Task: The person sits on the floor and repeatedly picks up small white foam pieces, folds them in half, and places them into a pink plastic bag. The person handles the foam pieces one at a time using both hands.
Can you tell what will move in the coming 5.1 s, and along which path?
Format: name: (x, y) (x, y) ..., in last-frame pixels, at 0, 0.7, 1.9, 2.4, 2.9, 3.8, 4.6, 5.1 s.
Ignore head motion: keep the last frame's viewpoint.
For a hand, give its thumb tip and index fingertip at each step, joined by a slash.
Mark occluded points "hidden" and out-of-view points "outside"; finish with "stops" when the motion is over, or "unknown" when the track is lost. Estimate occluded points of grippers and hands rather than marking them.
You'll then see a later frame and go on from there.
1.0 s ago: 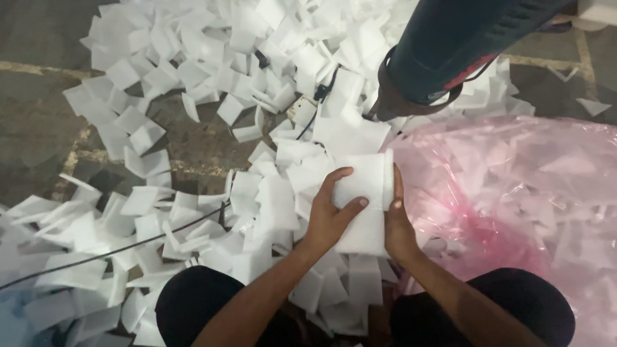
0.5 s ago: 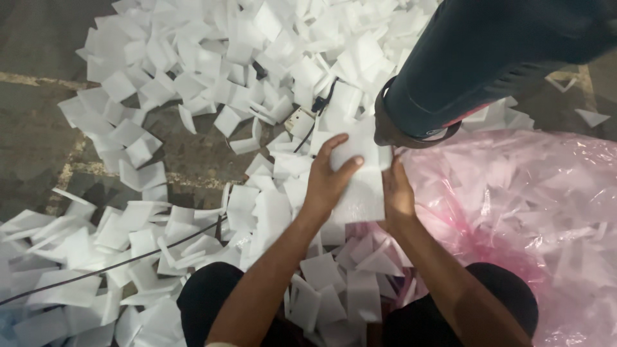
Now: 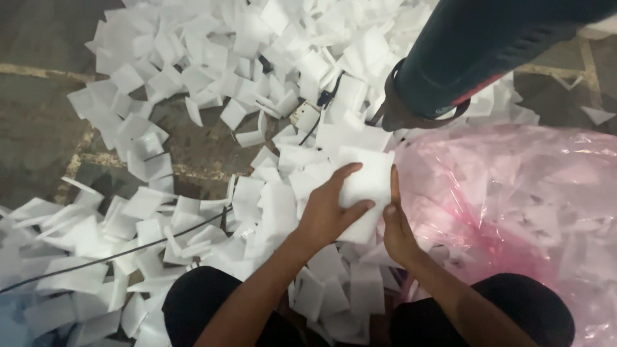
white foam piece: (364, 193) (359, 201) (362, 196) (367, 229) (368, 197) (366, 212) hidden hidden
left hand: (370, 205)/(355, 165) (362, 189)/(341, 150) (364, 190)/(350, 159) (369, 224)/(372, 199) (366, 179)/(366, 170) (372, 193)/(368, 177) (350, 223)/(352, 209) (371, 283)/(383, 279)
right hand: (386, 206)/(395, 171) (382, 207)/(384, 176) (377, 218)/(394, 180) (380, 214)/(378, 176) (394, 170)/(383, 146) (395, 181)/(376, 175) (591, 192)/(595, 177) (396, 251)/(399, 229)

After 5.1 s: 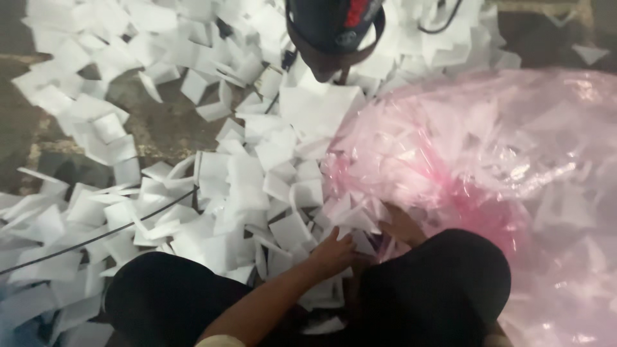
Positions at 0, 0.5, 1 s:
white foam piece: hidden (329, 179) (302, 176)
small white foam piece: hidden (441, 157) (333, 163)
left hand: (350, 260)/(362, 255) (310, 191)/(303, 155) (295, 182)/(293, 154)
right hand: (378, 225)/(381, 203) (427, 188)/(445, 150) (325, 193)/(341, 144)

